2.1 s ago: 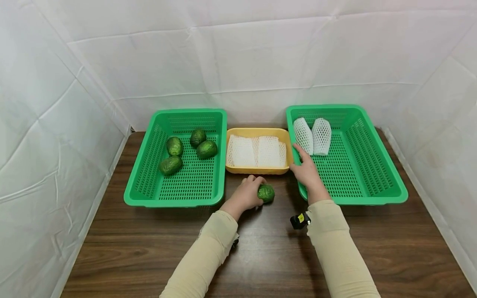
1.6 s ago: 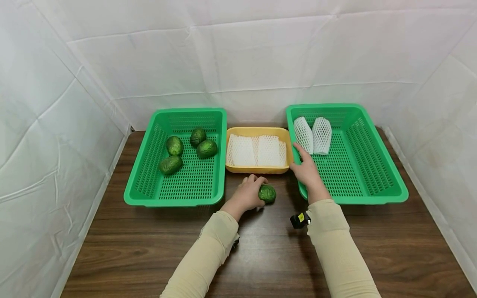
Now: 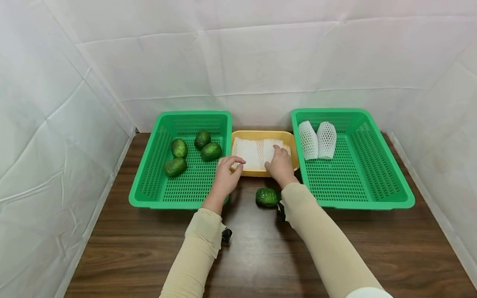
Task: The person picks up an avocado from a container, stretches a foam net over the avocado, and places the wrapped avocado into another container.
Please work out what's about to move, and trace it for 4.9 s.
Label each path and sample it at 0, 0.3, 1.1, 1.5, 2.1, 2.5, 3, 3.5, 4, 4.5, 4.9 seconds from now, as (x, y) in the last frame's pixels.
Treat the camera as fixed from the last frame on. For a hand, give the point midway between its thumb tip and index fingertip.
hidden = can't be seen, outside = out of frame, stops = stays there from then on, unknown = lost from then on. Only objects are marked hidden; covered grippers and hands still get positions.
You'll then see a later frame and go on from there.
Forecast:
green avocado: (268, 198) (268, 198) (268, 198) (268, 198) (268, 198) (268, 198) (265, 196) (266, 172) (275, 147) (264, 125) (262, 134)
white foam net: (273, 151) (273, 148) (243, 157) (248, 156) (252, 157) (244, 155) (242, 154) (241, 154) (240, 154) (244, 156) (246, 156)
left hand: (246, 163) (246, 163) (238, 151) (236, 153) (251, 161) (243, 156) (245, 154) (247, 156) (247, 157) (249, 158) (251, 159)
right hand: (272, 153) (275, 148) (253, 149) (266, 146) (266, 154) (265, 178) (261, 192) (262, 171) (281, 143) (275, 125) (267, 126)

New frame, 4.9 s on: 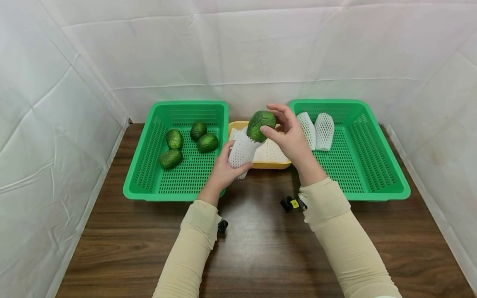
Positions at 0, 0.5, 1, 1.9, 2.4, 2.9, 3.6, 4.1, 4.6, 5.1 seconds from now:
green avocado: (260, 127) (249, 134) (244, 137) (239, 148) (238, 150) (238, 150) (236, 148) (237, 148) (274, 122) (324, 112)
white foam net: (244, 149) (242, 150) (241, 151) (238, 153) (238, 152) (238, 153) (236, 151) (236, 149) (273, 123) (323, 113)
left hand: (248, 152) (247, 152) (245, 149) (245, 148) (244, 147) (244, 148) (236, 142) (227, 140) (232, 139) (236, 143)
right hand: (266, 119) (256, 129) (252, 131) (247, 138) (243, 142) (244, 144) (249, 138) (241, 148) (277, 122) (327, 112)

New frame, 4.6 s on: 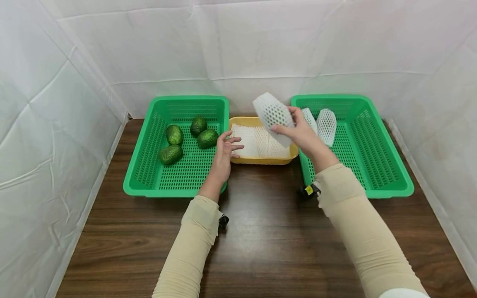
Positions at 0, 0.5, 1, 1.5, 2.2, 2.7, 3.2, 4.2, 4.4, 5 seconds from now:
green avocado: (276, 118) (327, 108) (354, 113) (351, 123) (347, 124) (342, 127) (346, 128) stops
white foam net: (274, 119) (326, 109) (354, 115) (350, 124) (347, 124) (343, 128) stops
left hand: (233, 136) (237, 140) (238, 140) (239, 143) (240, 146) (241, 147) (241, 146) (184, 114) (178, 133) (179, 149)
right hand: (279, 118) (330, 108) (354, 113) (347, 126) (345, 127) (348, 126) (350, 111) (300, 142) stops

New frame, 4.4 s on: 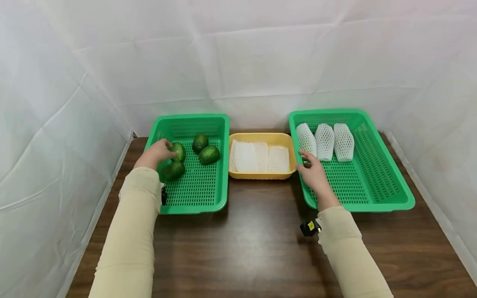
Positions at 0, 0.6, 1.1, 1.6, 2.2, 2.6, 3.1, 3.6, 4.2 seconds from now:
green avocado: (173, 171) (177, 169) (178, 170) (179, 173) (181, 161) (187, 154) (198, 145) (212, 149) (226, 151)
left hand: (180, 149) (182, 163) (183, 167) (185, 170) (189, 160) (193, 152) (204, 146) (218, 148) (232, 150)

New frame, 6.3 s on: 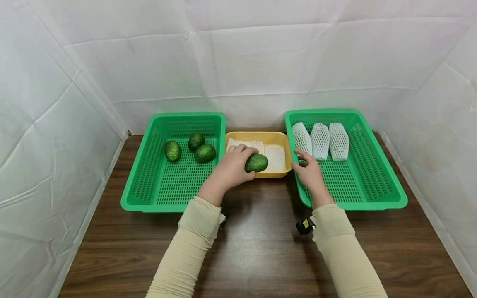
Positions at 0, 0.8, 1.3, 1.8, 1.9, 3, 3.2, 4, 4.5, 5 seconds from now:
green avocado: (256, 163) (259, 172) (262, 182) (262, 186) (262, 187) (263, 191) (263, 192) (262, 197) stops
left hand: (258, 162) (262, 170) (264, 179) (264, 183) (264, 184) (264, 189) (264, 190) (264, 193) (264, 193) (250, 171)

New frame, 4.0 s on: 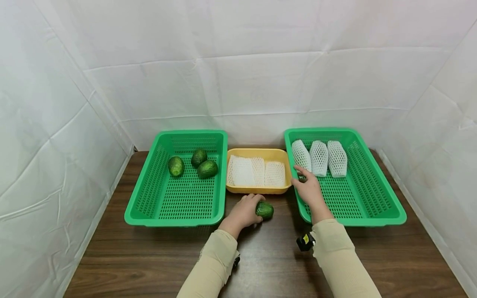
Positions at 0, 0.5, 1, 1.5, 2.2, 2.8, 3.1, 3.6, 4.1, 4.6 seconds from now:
white foam net: (243, 171) (243, 171) (243, 171) (243, 171) (243, 169) (243, 163) (241, 174) (250, 179) (247, 179) (246, 183)
left hand: (265, 207) (265, 207) (251, 185) (244, 184) (243, 185) (236, 168) (240, 170) (251, 180) (242, 178) (250, 182)

